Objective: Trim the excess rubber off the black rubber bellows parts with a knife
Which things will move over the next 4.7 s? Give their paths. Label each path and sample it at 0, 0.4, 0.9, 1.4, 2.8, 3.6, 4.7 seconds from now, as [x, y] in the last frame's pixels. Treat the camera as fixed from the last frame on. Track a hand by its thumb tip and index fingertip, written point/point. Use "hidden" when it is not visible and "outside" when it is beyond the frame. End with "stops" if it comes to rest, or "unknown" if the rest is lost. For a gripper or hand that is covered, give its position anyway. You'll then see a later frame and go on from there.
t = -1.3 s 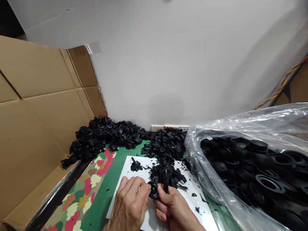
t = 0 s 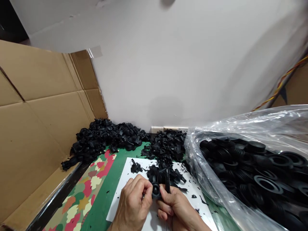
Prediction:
small black rubber bellows: [156, 191] [155, 190] [154, 187] [155, 188] [156, 191] [153, 191] [149, 189]
left hand: [148, 186]/[151, 195] [146, 178]/[146, 188] [139, 188]/[140, 178] [148, 187]/[153, 190] [141, 181]/[143, 192] [155, 202]/[155, 182] [152, 198]/[151, 182]

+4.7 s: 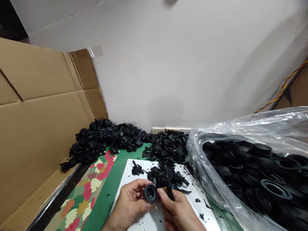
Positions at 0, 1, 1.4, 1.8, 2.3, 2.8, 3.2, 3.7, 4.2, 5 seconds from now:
black-handled trimming tool: [170, 189] [171, 190] [167, 194] [174, 188] [172, 186] [174, 187] [169, 188] [187, 179] [185, 196] [181, 196]
small black rubber bellows: [152, 193] [148, 190] [152, 192] [155, 194] [156, 196] [155, 199] [151, 201] [148, 198] [148, 199] [149, 200]
left hand: [155, 203]/[153, 185] [149, 200]/[148, 184] [153, 202]/[153, 185] [155, 196]/[152, 187] [162, 206]/[160, 192] [158, 203]/[160, 192] [153, 196]/[154, 199] [150, 195]/[152, 195] stops
right hand: [157, 185]/[157, 198] [157, 188]/[155, 193] [153, 193]/[153, 197] [158, 187]/[164, 199] [160, 185]/[164, 203] [160, 185]/[166, 201] [155, 186]/[163, 203] [182, 178]/[170, 179] [167, 192]/[168, 190] [162, 197]/[160, 197]

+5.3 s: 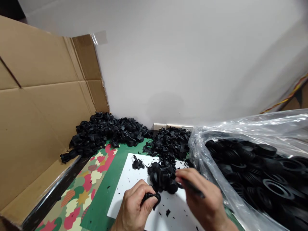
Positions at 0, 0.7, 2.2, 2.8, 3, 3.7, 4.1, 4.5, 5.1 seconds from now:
black-handled trimming tool: [189, 185] [186, 188] [184, 191] [185, 205] [187, 210] [194, 180] [187, 189] [185, 203] [189, 180]
right hand: [177, 183]/[171, 183] [172, 190]/[167, 187] [169, 194]/[165, 192] [164, 200]/[161, 203] [165, 203]/[161, 205] [180, 181]/[176, 179] [172, 192]/[167, 191] [168, 201]/[164, 207] [178, 182]/[174, 181]

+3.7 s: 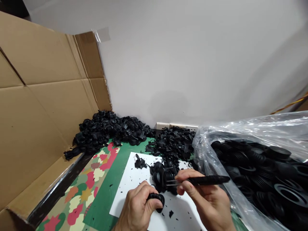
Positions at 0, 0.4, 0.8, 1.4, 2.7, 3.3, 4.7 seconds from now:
black-handled trimming tool: [200, 181] [192, 190] [190, 204] [194, 180] [185, 194] [195, 180] [171, 184]
small black rubber bellows: [157, 200] [157, 200] [157, 200] [157, 200] [158, 203] [159, 203] [155, 188]
left hand: [162, 197]/[159, 200] [158, 196]/[159, 200] [158, 195]/[160, 201] [161, 197]/[160, 201] [154, 200]/[159, 208] [158, 198]/[160, 206] [162, 199]/[157, 180]
right hand: [184, 181]/[180, 179] [176, 193]/[171, 191] [172, 201]/[168, 207] [183, 182]/[178, 181] [171, 197]/[166, 195] [181, 178]/[178, 177] [160, 183]/[161, 193]

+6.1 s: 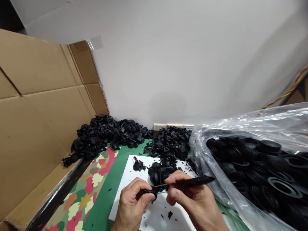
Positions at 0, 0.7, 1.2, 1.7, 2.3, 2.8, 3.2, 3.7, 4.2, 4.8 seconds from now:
black-handled trimming tool: [185, 184] [182, 202] [192, 174] [184, 187] [181, 210] [190, 177] [184, 184] [180, 192] [179, 204] [187, 178]
left hand: [152, 192]/[153, 194] [155, 196]/[156, 198] [153, 194]/[153, 195] [153, 193]/[153, 194] [155, 196]/[155, 199] [154, 195]/[154, 197] [154, 197]/[156, 196] [156, 198]/[155, 196] [159, 197]/[156, 199] [156, 197]/[154, 195]
right hand: [169, 186]/[168, 182] [163, 190]/[163, 196] [181, 172]/[176, 176] [166, 189]/[164, 188] [168, 190]/[165, 196] [174, 177]/[172, 179] [167, 188]/[166, 190] [161, 194]/[160, 194] [159, 197]/[158, 201] [171, 178]/[170, 179]

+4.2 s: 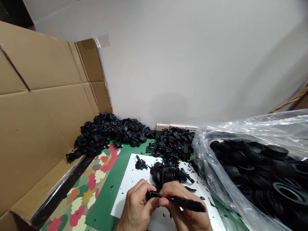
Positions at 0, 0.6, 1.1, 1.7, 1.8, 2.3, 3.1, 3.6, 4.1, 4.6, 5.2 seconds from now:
black-handled trimming tool: [183, 203] [191, 178] [163, 187] [170, 179] [174, 178] [254, 142] [247, 160] [190, 161] [184, 167] [188, 161] [196, 160]
small black rubber bellows: [153, 196] [153, 193] [150, 189] [155, 190] [158, 189] hidden hidden hidden hidden hidden hidden
black rubber bellows with ragged flash: [166, 175] [166, 175] [166, 175] [166, 175] [166, 175] [166, 175] [167, 176] [156, 173] [155, 174] [168, 172] [159, 168]
left hand: [162, 196]/[159, 197] [158, 195]/[157, 194] [148, 176]/[151, 192] [157, 178]/[156, 195] [159, 178]/[158, 194] [150, 163]/[149, 169] [162, 172]/[162, 169] [148, 156]/[147, 163] [142, 152]/[146, 162] [158, 163]/[154, 166] [162, 169]/[157, 175]
right hand: [163, 195]/[161, 199] [175, 177]/[173, 178] [154, 193]/[154, 193] [160, 183]/[166, 192] [160, 182]/[166, 191] [245, 145]/[235, 147] [232, 158]/[237, 170] [181, 159]/[187, 171] [173, 172]/[172, 174] [175, 162]/[182, 171] [186, 157]/[181, 158]

